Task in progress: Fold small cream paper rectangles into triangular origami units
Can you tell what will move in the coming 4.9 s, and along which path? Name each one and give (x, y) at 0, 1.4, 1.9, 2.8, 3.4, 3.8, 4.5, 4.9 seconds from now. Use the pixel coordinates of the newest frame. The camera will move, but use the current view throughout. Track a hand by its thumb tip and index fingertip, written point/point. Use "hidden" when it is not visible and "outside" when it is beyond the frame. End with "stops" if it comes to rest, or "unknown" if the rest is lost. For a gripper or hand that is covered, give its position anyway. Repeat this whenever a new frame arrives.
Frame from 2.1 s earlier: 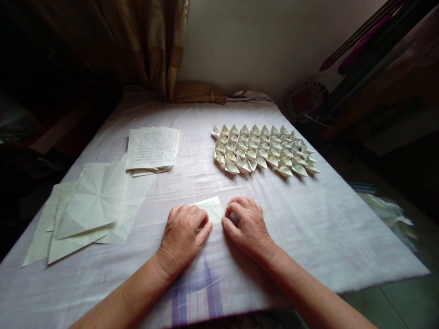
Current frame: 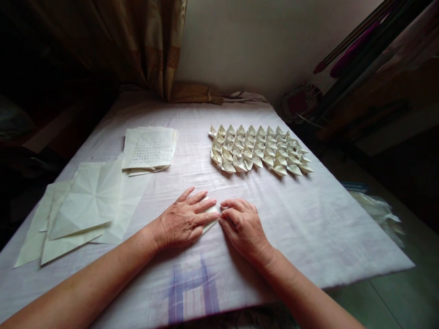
small folded cream paper: (208, 218) (205, 221) (205, 221) (207, 223) (207, 224) (209, 215) (200, 213) (200, 211)
left hand: (202, 226)/(220, 217) (200, 224)/(218, 213) (201, 223)/(218, 209) (201, 222)/(217, 208) (200, 223)/(217, 209) (205, 230)/(206, 219) (190, 226)/(196, 221) (189, 230)/(196, 218)
right hand: (222, 217)/(221, 221) (217, 222)/(215, 225) (216, 225)/(213, 225) (215, 230)/(211, 227) (214, 235)/(210, 238) (276, 201)/(268, 195) (208, 225)/(201, 215) (216, 213)/(208, 214)

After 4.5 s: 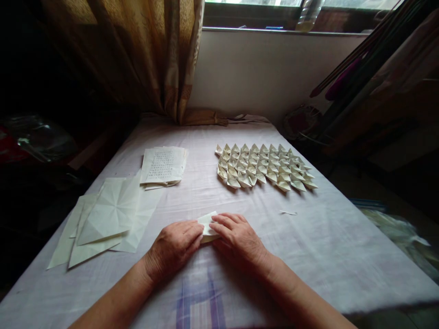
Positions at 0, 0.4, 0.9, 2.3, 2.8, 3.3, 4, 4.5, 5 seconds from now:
small folded cream paper: (208, 226) (208, 224) (213, 231) stops
left hand: (199, 237)/(204, 233) (198, 242)/(205, 230) (203, 246)/(209, 242) (205, 236)/(207, 225) (206, 237)/(209, 231) (206, 240)/(208, 226) (205, 239)/(208, 228) (205, 242)/(208, 239) (206, 243)/(201, 250)
right hand: (215, 238)/(209, 228) (222, 226)/(215, 227) (220, 239)/(216, 243) (223, 230)/(221, 221) (222, 227)/(220, 218) (221, 228)/(220, 220) (222, 228)/(220, 217) (224, 236)/(222, 236) (223, 234)/(230, 242)

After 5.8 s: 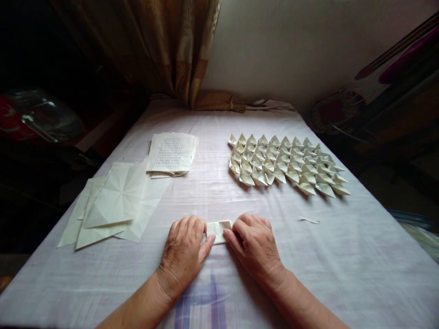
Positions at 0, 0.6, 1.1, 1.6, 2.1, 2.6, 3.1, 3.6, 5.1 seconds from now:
small folded cream paper: (219, 231) (217, 232) (217, 231) (219, 231) (220, 232) (218, 232) (218, 234) (218, 235) (200, 209)
left hand: (209, 234)/(204, 237) (208, 236)/(208, 228) (207, 236)/(206, 227) (204, 238)/(207, 226) (201, 264)/(216, 243) (198, 263)/(214, 250) (198, 265)/(212, 249) (205, 247)/(206, 231) (197, 230)/(203, 223)
right hand: (227, 228)/(234, 237) (227, 228)/(228, 224) (216, 233)/(224, 229) (230, 233)/(235, 232) (230, 233)/(235, 232) (228, 234)/(228, 225) (238, 265)/(226, 242) (235, 266)/(225, 243) (211, 209)/(213, 213)

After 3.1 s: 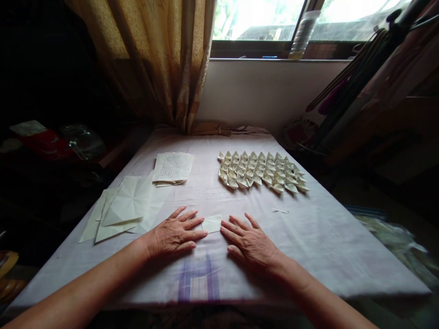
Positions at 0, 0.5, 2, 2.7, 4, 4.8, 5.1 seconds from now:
small folded cream paper: (212, 224) (211, 225) (197, 206) stops
left hand: (196, 247)/(207, 236) (202, 234)/(202, 222) (195, 220)/(200, 216) (198, 223)/(203, 214) (198, 222)/(204, 211) (198, 222)/(205, 213) (190, 213)/(193, 206)
right hand: (228, 246)/(218, 230) (226, 246)/(218, 231) (206, 207)/(208, 210) (205, 206)/(208, 209) (205, 206)/(207, 208) (208, 212)/(201, 211) (205, 216)/(200, 215)

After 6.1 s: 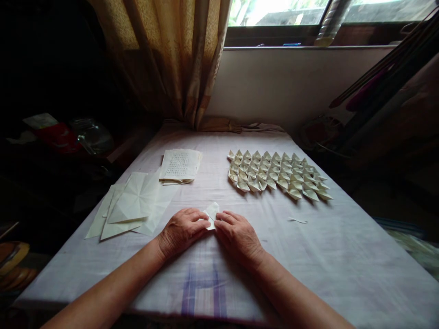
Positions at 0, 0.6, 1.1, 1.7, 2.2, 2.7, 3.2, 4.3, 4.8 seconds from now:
left hand: (210, 229)/(211, 226) (208, 219)/(203, 224) (207, 216)/(204, 221) (207, 216)/(204, 221) (207, 216)/(204, 221) (207, 217)/(204, 222) (207, 219)/(205, 222) (203, 238)/(211, 222) (206, 223)/(210, 220)
right hand: (218, 228)/(213, 226) (217, 224)/(216, 226) (219, 223)/(218, 227) (219, 224)/(215, 223) (217, 222)/(218, 225) (216, 221)/(212, 216) (216, 222)/(213, 216) (216, 240)/(211, 227) (217, 240)/(210, 226)

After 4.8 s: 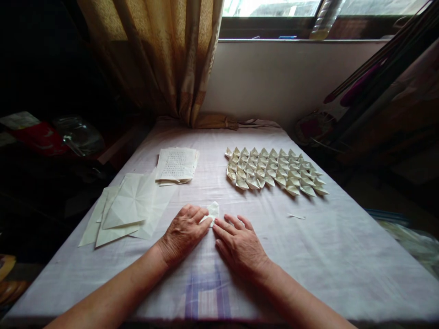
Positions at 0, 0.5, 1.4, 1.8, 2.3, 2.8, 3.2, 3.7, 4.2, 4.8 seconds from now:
small folded cream paper: (212, 214) (213, 213) (213, 208) (212, 208) (225, 216) (220, 221) (221, 232) stops
left hand: (206, 224)/(210, 221) (211, 223)/(209, 229) (216, 224)/(215, 229) (216, 221)/(215, 228) (217, 221)/(221, 220) (208, 224)/(213, 223) (214, 237)/(217, 224) stops
right hand: (219, 241)/(211, 227) (221, 239)/(212, 228) (221, 221)/(212, 219) (221, 223)/(212, 218) (231, 221)/(227, 219) (215, 228)/(215, 234) (234, 223)/(228, 220) (238, 227)/(229, 223) (233, 232)/(226, 231) (227, 228)/(224, 233)

